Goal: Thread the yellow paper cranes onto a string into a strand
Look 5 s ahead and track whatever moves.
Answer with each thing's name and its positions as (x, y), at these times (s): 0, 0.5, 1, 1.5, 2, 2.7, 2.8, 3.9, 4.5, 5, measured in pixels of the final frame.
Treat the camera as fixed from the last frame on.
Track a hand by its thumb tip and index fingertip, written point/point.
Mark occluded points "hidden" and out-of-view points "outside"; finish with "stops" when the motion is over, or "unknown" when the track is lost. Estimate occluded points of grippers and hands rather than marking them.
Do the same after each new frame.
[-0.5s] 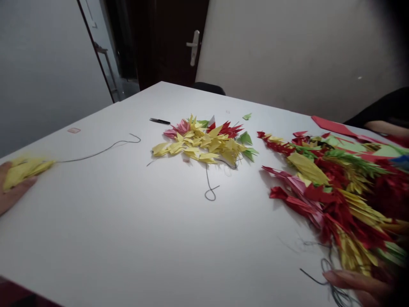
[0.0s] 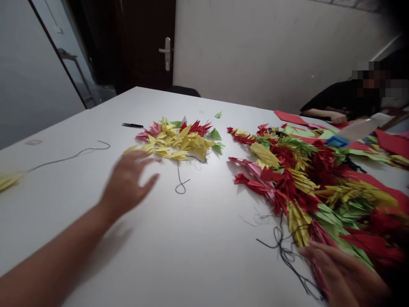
strand of red paper cranes: hidden hidden hidden (321, 195) (319, 194) (319, 194) (322, 190) hidden hidden (180, 195)
left hand: (146, 177)/(144, 162) (205, 188)/(199, 193) (204, 188)/(199, 195) (204, 188)/(198, 194) (204, 187)/(199, 195) (205, 187)/(199, 195) (205, 187)/(199, 194) (205, 189)/(200, 195) (213, 202)/(211, 176) (181, 220)/(181, 206)

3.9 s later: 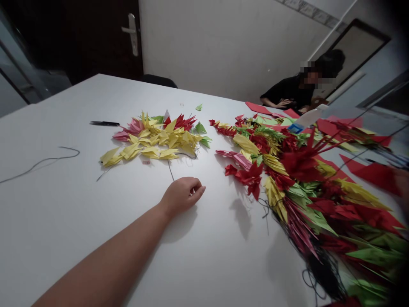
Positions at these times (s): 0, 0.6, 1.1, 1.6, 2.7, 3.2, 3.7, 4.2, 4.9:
strand of red paper cranes: hidden hidden (189, 204) (142, 208) (154, 221) (164, 207) (161, 205) (161, 200) (156, 199)
left hand: (203, 187)/(197, 194) (213, 200)/(206, 173) (191, 228)/(186, 212) (132, 221)/(138, 195) (150, 233)/(149, 215) (141, 219)/(146, 205) (138, 218)/(142, 203) (133, 213)/(136, 199) (130, 213)/(135, 196)

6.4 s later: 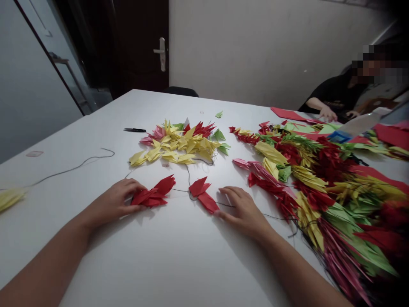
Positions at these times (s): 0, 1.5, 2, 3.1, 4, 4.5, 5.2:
strand of red paper cranes: (167, 194) (178, 213) (187, 210) (185, 203) (183, 203) (199, 248) (200, 244)
left hand: (146, 204)/(147, 192) (155, 224)/(150, 210) (151, 216)/(157, 205) (148, 207)/(149, 196) (142, 199)/(158, 189) (171, 200)/(188, 205) (179, 195)/(193, 197)
right hand: (218, 204)/(220, 189) (191, 216)/(191, 221) (224, 221)/(223, 189) (237, 207)/(236, 194) (196, 202)/(189, 187) (217, 202)/(207, 200) (225, 166)/(224, 168)

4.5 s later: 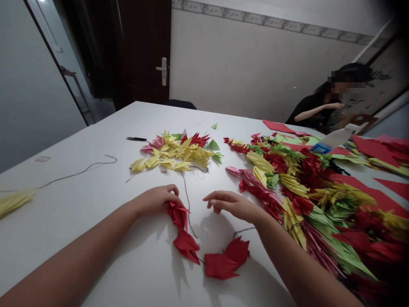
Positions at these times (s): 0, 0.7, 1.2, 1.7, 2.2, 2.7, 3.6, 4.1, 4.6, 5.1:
strand of red paper cranes: (192, 249) (193, 246) (195, 227) (193, 225) (191, 214) stops
left hand: (167, 204)/(183, 209) (175, 200)/(188, 202) (179, 181)/(183, 180) (183, 178)/(185, 179) (182, 171)/(184, 168) (185, 170)/(183, 177) (187, 169)/(187, 175) (186, 169)/(188, 173) (187, 171)/(183, 173) (183, 168)/(179, 174)
right hand: (208, 204)/(200, 204) (217, 173)/(217, 176) (186, 182)/(182, 183) (187, 195)/(182, 188) (187, 187)/(185, 188) (191, 176)/(192, 179) (196, 175)/(196, 178) (192, 173)/(195, 178) (187, 178)/(192, 178) (194, 178)/(196, 178)

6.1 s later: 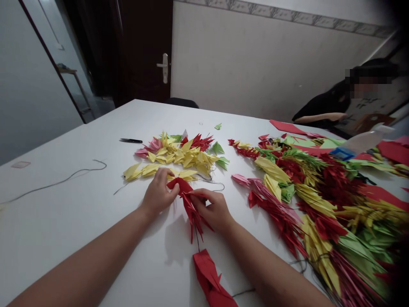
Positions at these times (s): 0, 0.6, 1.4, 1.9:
strand of red paper cranes: (197, 235) (199, 233) (212, 227) (206, 229)
left hand: (176, 182)/(174, 178) (185, 189)/(185, 192) (174, 181)/(176, 184) (178, 183)/(178, 184)
right hand: (194, 198)/(188, 195) (196, 189)/(193, 185) (198, 205)/(201, 200) (193, 190)/(196, 205)

